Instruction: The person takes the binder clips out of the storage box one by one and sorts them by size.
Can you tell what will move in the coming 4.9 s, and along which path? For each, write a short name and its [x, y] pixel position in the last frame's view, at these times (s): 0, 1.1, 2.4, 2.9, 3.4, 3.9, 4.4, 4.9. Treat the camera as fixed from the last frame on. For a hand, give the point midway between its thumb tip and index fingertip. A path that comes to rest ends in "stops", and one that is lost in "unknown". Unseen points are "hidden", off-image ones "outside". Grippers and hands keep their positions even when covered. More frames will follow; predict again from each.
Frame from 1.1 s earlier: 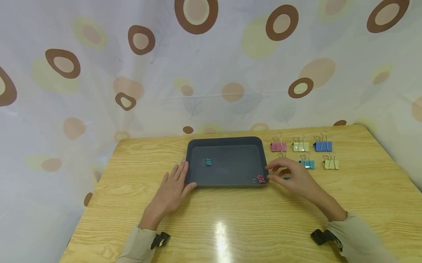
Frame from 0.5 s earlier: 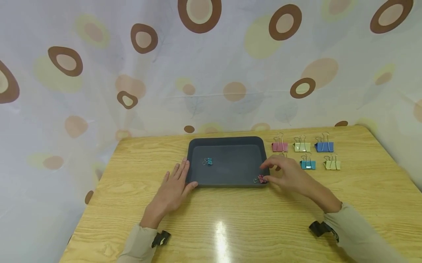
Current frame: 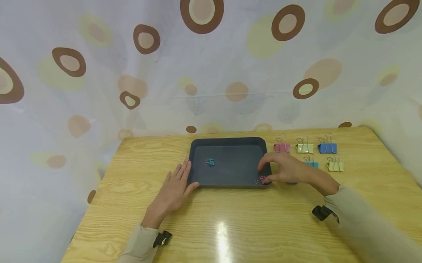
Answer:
small pink binder clip: [263, 180] [262, 178] [263, 171] [270, 173] [279, 172] [289, 173] [298, 175] [307, 178]
right hand: [264, 174] [262, 178] [261, 172] [270, 173] [279, 172] [289, 173] [300, 172] [310, 177]

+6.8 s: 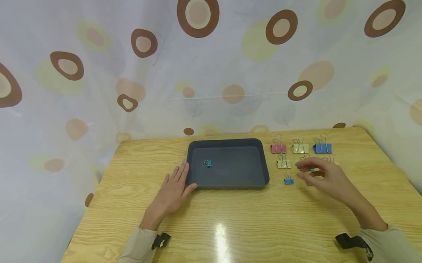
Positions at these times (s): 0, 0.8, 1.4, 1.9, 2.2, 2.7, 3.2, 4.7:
small teal binder clip: [208, 164] [208, 164] [208, 164] [208, 164] [208, 164] [209, 164] [210, 163] [236, 166]
right hand: [299, 169] [261, 164] [237, 162] [223, 160] [218, 161] [214, 163] [213, 162] [239, 167]

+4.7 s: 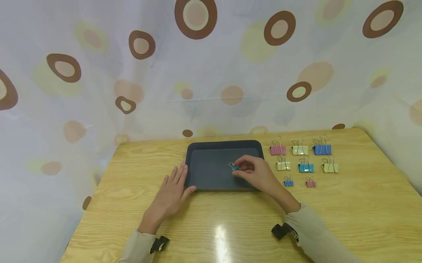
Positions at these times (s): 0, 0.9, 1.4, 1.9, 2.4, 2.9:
small teal binder clip: [235, 168] [270, 175] [285, 176] [303, 178] [328, 181] hidden
right hand: [237, 169] [272, 175] [288, 174] [306, 177] [330, 179] unknown

